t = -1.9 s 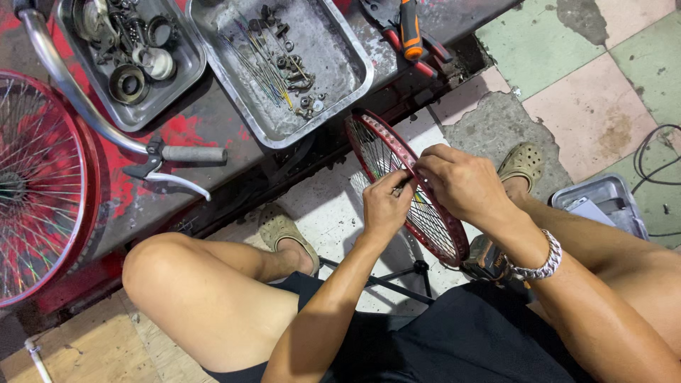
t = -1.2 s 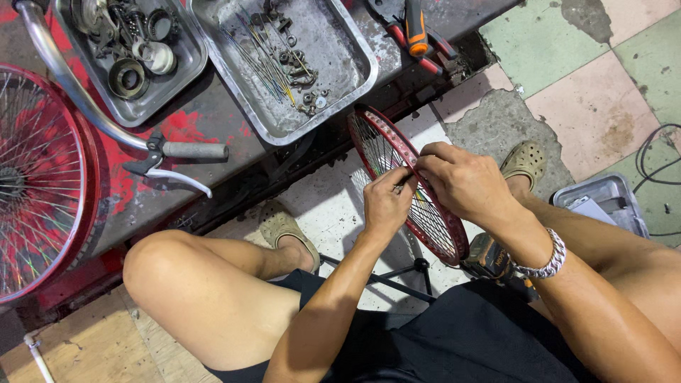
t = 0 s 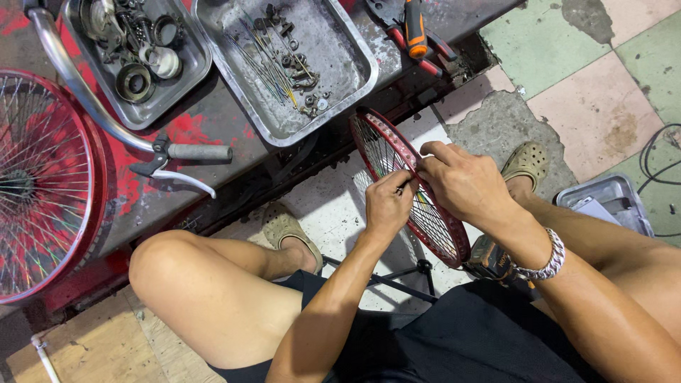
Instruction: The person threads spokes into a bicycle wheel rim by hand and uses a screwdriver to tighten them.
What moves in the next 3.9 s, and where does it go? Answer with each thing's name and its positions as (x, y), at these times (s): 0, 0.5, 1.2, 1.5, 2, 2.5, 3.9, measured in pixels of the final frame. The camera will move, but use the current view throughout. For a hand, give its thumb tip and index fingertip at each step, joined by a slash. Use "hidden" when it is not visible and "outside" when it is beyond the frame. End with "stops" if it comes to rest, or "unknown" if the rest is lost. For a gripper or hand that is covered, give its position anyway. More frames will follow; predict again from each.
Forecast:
orange and black screwdriver: (414, 22) (414, 22) (414, 22) (414, 22) (414, 22) outside (479, 133)
right hand: (425, 174)/(425, 167) (424, 175)/(423, 167) (431, 176)/(423, 165) (432, 176)/(426, 168) (428, 105)/(435, 54) (497, 8)/outside (459, 174)/(451, 135)

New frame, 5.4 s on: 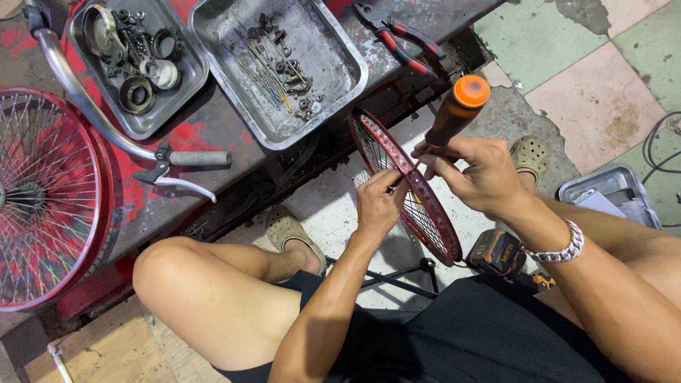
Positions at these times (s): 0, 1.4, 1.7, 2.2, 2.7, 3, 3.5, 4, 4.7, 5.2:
orange and black screwdriver: (447, 122) (436, 131) (442, 133) (448, 135) (448, 133) (451, 139) (454, 134) (440, 120) (445, 148) (462, 156)
right hand: (428, 160)/(425, 146) (424, 166)/(415, 149) (421, 163)/(421, 150) (423, 163)/(418, 152) (422, 161)/(424, 149) (425, 162)/(423, 153) (419, 162)/(428, 155) (430, 158)/(425, 146) (422, 169)/(420, 160) (414, 176)/(415, 163)

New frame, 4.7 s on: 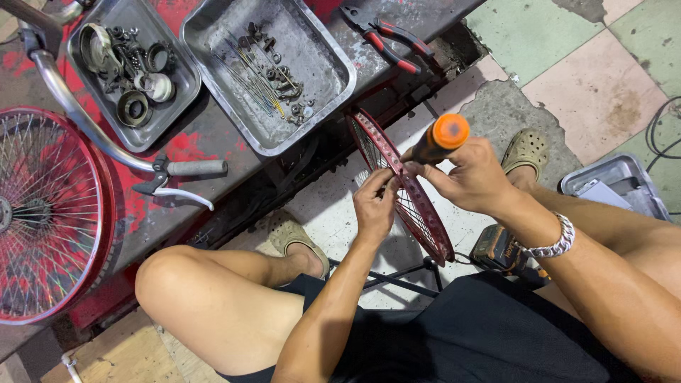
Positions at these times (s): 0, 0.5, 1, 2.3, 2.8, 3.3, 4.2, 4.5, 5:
orange and black screwdriver: (434, 145) (452, 152) (449, 127) (506, 151) (506, 178) (500, 175) (437, 156) (419, 150) (421, 146)
right hand: (414, 167)/(411, 158) (406, 174)/(407, 161) (412, 163)/(416, 154) (493, 164)/(502, 135) (519, 192)/(527, 160) (513, 192)/(520, 157) (447, 177)/(476, 142) (445, 155)/(435, 138) (426, 151)/(424, 116)

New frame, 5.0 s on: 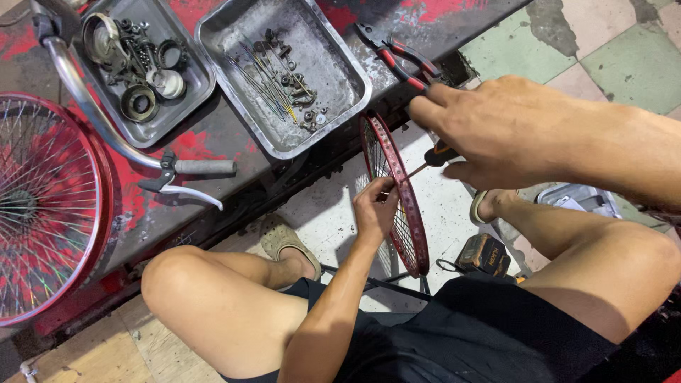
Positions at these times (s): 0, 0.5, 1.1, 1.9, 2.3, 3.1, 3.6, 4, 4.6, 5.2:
orange and black screwdriver: (438, 155) (426, 163) (421, 166) (434, 158) (438, 160) (446, 158) (431, 165) (444, 159) stops
right hand: (444, 160)/(443, 127) (440, 174)/(423, 136) (420, 168)/(439, 130) (430, 169)/(437, 147) (450, 173)/(448, 148) (442, 172)/(479, 154) (461, 201)/(456, 148) (444, 174)/(464, 154) (450, 171)/(473, 153) (447, 170)/(475, 155)

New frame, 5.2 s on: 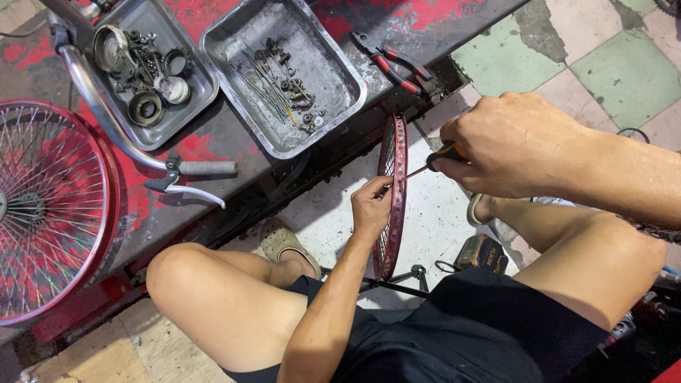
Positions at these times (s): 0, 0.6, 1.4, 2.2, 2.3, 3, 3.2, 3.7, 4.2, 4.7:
orange and black screwdriver: (444, 156) (412, 168) (432, 169) (422, 175) (417, 178) (423, 176) (432, 179) (454, 185) (445, 191) (445, 188)
left hand: (396, 186)/(395, 178) (398, 189)/(398, 181) (398, 186)/(398, 177) (392, 186)/(392, 178) (395, 189)/(395, 180) (401, 196)/(402, 186) (406, 197)/(409, 189) (412, 200)/(415, 192) (408, 199)/(410, 190) (407, 197)/(408, 190)
right hand: (442, 167)/(468, 153) (442, 167)/(432, 149) (469, 187)/(468, 154) (452, 188)/(466, 174) (438, 182)/(458, 176) (442, 173)/(461, 168) (454, 172)/(453, 158) (471, 194)/(484, 180) (470, 205)/(474, 184) (475, 205)/(497, 198)

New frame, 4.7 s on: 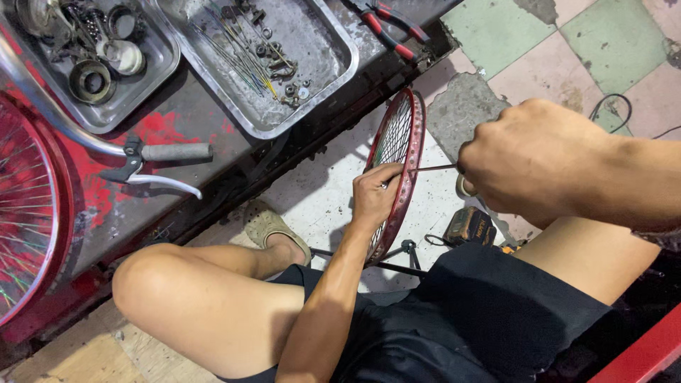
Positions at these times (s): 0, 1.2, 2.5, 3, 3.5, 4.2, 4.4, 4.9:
red spoked bicycle wheel: (390, 177) (384, 170) (389, 168) (391, 164) (374, 155) (399, 155) (409, 152) (415, 147)
orange and black screwdriver: (458, 166) outside outside stops
thin metal spoke: hidden hidden hidden hidden hidden hidden (357, 197) (370, 183)
left hand: (404, 174)/(405, 165) (375, 163)/(374, 156) (283, 69)/(275, 64) (274, 52)/(247, 52) (259, 51)/(233, 43) (321, 168)/(316, 163) (341, 229)/(341, 225) (350, 214)/(355, 202)
right hand: (489, 183)/(513, 173) outside (397, 161)/(396, 135) (414, 166)/(393, 126) (418, 153)/(406, 129) (423, 159)/(420, 143) (436, 147)/(435, 134) (445, 143)/(443, 123)

